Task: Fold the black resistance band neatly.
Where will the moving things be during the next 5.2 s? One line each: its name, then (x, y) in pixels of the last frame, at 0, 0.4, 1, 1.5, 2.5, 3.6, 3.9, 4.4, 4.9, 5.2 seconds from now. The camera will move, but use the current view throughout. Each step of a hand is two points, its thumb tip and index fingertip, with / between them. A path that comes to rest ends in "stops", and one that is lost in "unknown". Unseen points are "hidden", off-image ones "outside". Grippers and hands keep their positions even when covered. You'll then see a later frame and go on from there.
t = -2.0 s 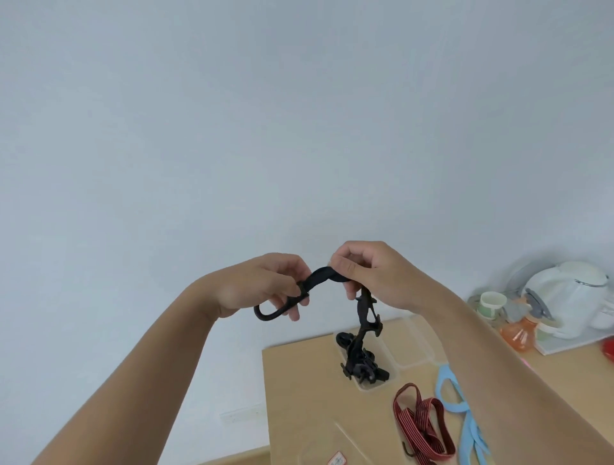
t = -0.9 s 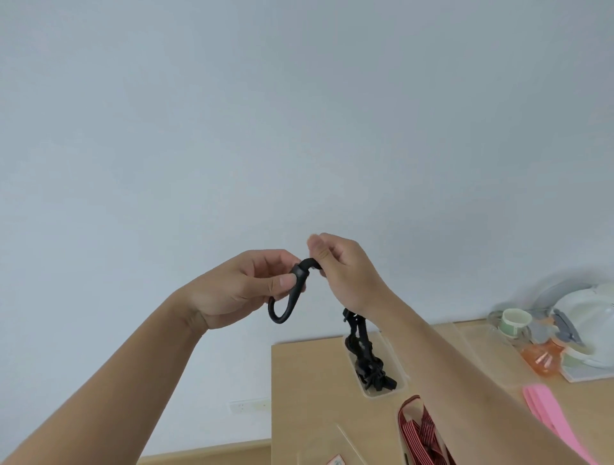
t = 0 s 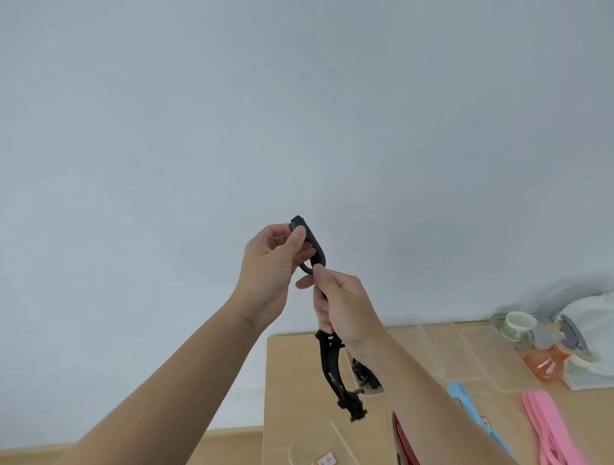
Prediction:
black resistance band with hooks: (319, 264) (312, 257) (305, 270) (306, 258) (316, 273) (323, 291) (330, 273) (331, 277) (350, 304) (346, 294)
left hand: (300, 232)/(302, 235) (288, 226)/(291, 232) (278, 281)/(279, 271) (300, 264)/(303, 273) (301, 271)/(313, 260) (302, 280)/(307, 281) (315, 275)/(320, 277) (319, 272)/(329, 266) (327, 306)/(339, 302) (328, 290)/(321, 289)
right hand: (317, 265)/(300, 291) (305, 254)/(299, 283) (305, 274)/(323, 294) (301, 260)/(307, 242) (330, 285)/(333, 267) (331, 300)/(340, 280) (354, 261)/(342, 273) (309, 308)/(323, 328) (336, 290)/(343, 284) (318, 288)/(322, 305)

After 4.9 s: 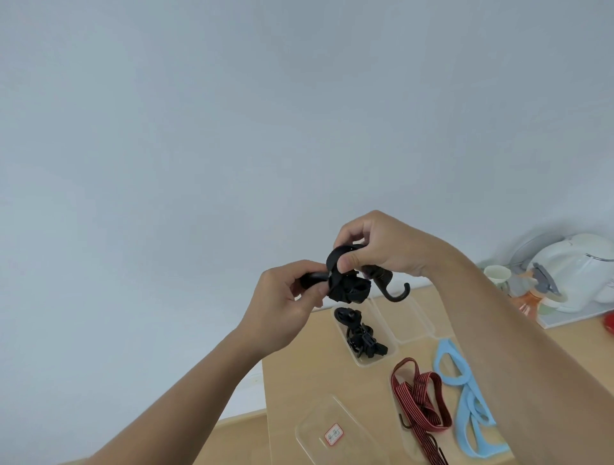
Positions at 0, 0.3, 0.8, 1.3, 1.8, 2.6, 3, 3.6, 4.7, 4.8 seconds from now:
black resistance band with hooks: (345, 280) (340, 271) (296, 253) (287, 253) (295, 257) (319, 274) (320, 278) (308, 268) (333, 295) (332, 299)
left hand: (321, 286)/(334, 279) (321, 269)/(314, 269) (282, 255)/(275, 255) (277, 256)/(271, 255) (289, 254)/(281, 259) (312, 271)/(310, 272) (308, 280)/(305, 273) (289, 267)/(289, 263) (313, 284)/(322, 280) (312, 283)/(326, 282)
right hand: (330, 268)/(336, 260) (310, 269)/(315, 285) (296, 312)/(305, 282) (302, 297)/(301, 281) (308, 308)/(294, 281) (325, 265)/(325, 291) (320, 274)/(331, 295) (334, 271)/(317, 281) (332, 252)/(349, 296) (328, 256)/(356, 293)

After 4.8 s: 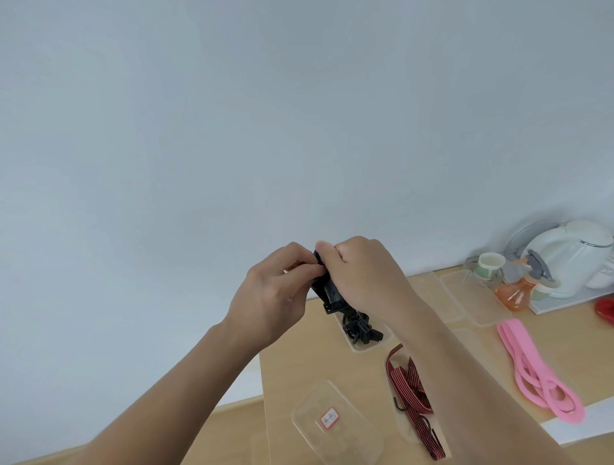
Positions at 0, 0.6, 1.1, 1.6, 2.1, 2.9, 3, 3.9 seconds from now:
black resistance band with hooks: (327, 285) (313, 281) (325, 297) (329, 284) (362, 271) (378, 266) (377, 265) (369, 272)
left hand: (307, 270)/(321, 268) (298, 261)/(315, 256) (318, 276)/(329, 266) (318, 267)/(316, 257) (333, 268)/(329, 263) (359, 305)/(352, 311) (358, 308)/(349, 302) (370, 327)/(353, 300)
right hand: (323, 242)/(351, 279) (320, 242)/(302, 267) (320, 243)/(328, 294) (330, 256)/(315, 279) (363, 263)/(349, 259) (365, 314)/(364, 307) (366, 317)/(368, 318) (368, 327)/(365, 317)

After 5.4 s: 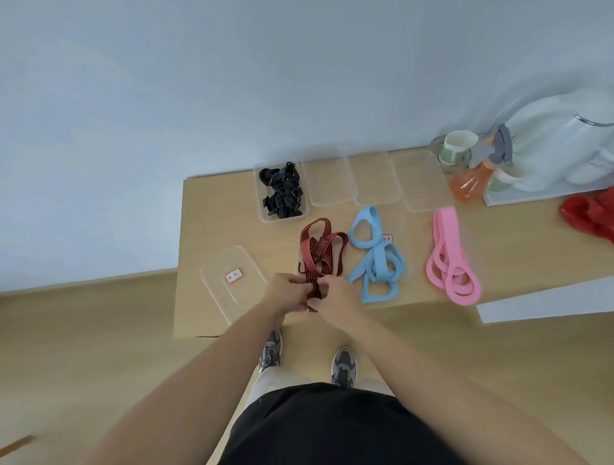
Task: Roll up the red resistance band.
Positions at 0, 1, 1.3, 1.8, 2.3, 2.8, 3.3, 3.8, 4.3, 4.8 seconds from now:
red striped resistance band: (320, 256) (319, 224) (312, 199) (300, 171) (307, 175) (332, 131) (336, 142) (301, 150) (282, 143) (283, 140)
left hand: (309, 291)/(312, 289) (322, 185)/(324, 175) (300, 134)/(297, 137) (293, 162)/(299, 172) (307, 168)/(317, 168) (326, 132)/(319, 133) (325, 150)/(318, 137) (291, 161)/(282, 143) (279, 133)/(277, 139) (273, 128)/(277, 113)
right hand: (311, 299)/(316, 286) (311, 188)/(308, 189) (301, 175)/(301, 167) (298, 135)/(299, 146) (323, 134)/(323, 141) (330, 148)/(327, 156) (340, 160)/(334, 149) (318, 151)/(312, 130) (286, 124)/(298, 117) (287, 141)/(280, 117)

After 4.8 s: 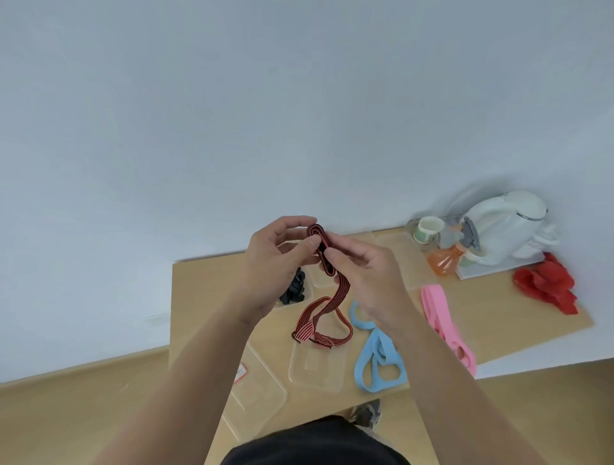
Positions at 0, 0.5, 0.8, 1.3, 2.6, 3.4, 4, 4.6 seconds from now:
red striped resistance band: (323, 249) (320, 244) (331, 239) (343, 246) (329, 227) (371, 252) (373, 217) (370, 208)
left hand: (314, 239)/(315, 225) (301, 243)/(298, 242) (320, 259)/(307, 255) (332, 236)/(323, 226) (322, 228)/(309, 214) (364, 234)/(371, 214) (356, 200)/(360, 201) (353, 214)/(355, 204)
right hand: (327, 250)/(322, 230) (327, 251)/(324, 229) (343, 231)/(339, 205) (344, 217)/(331, 204) (352, 234)/(340, 220) (368, 212)/(358, 223) (369, 209)/(353, 223) (372, 209)/(353, 217)

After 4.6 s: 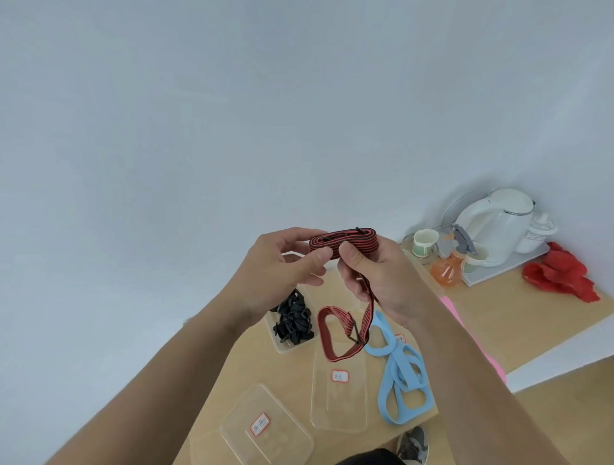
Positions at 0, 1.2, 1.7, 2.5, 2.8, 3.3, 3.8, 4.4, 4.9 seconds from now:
red striped resistance band: (343, 242) (348, 284) (342, 267) (264, 205) (255, 185) (244, 183) (227, 170) (247, 88) (225, 128)
left hand: (328, 251)/(330, 240) (319, 279)/(330, 272) (320, 275)/(313, 236) (243, 221)/(249, 202) (231, 200)/(237, 179) (218, 200)/(225, 178) (205, 189)/(207, 165) (204, 110)/(217, 76) (200, 150)/(208, 128)
right hand: (344, 244)/(333, 252) (307, 264)/(346, 270) unknown

